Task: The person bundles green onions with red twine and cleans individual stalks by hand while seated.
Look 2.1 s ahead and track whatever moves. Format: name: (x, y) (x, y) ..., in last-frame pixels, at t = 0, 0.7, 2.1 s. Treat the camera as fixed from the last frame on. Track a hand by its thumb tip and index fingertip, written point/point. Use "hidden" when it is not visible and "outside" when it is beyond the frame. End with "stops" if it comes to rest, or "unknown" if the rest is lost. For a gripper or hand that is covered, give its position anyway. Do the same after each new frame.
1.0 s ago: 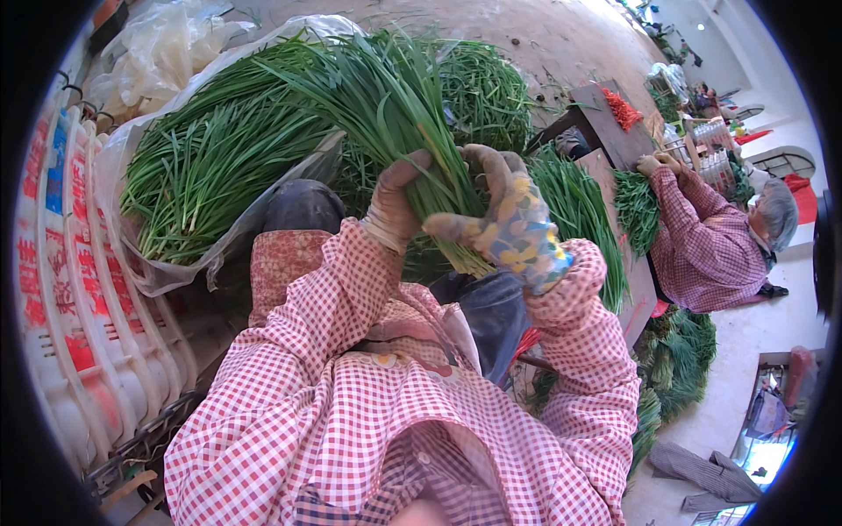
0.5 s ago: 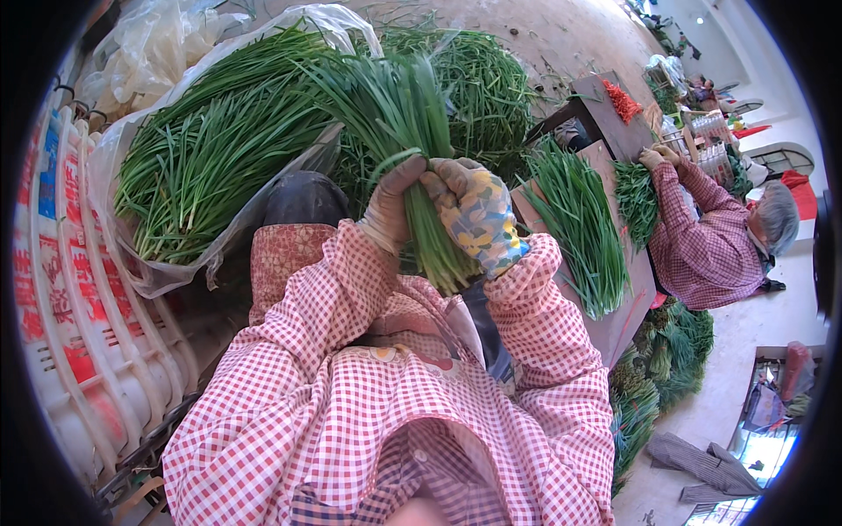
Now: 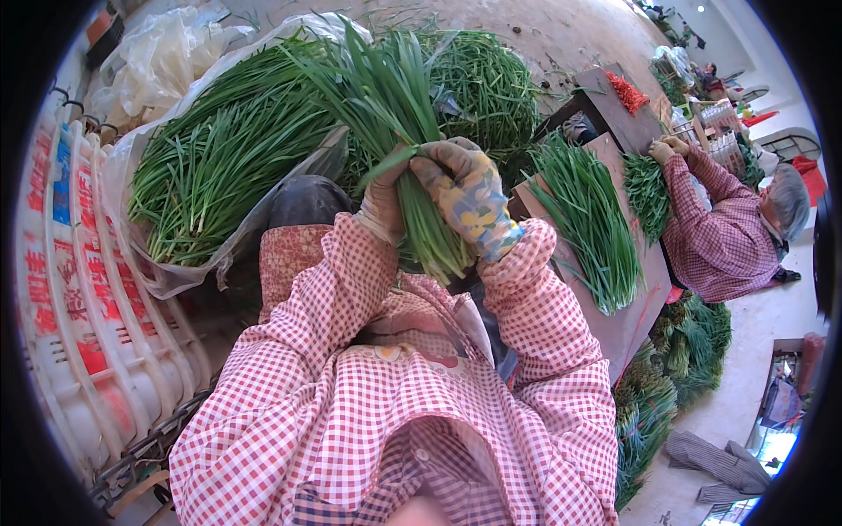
bunch of green onions: (395, 131) (331, 90) (331, 57)
left hand: (399, 149)/(435, 146) (336, 76)/(351, 63) (352, 46)/(367, 41)
right hand: (420, 164)/(419, 153) (496, 160)/(487, 145) (407, 165)/(409, 143)

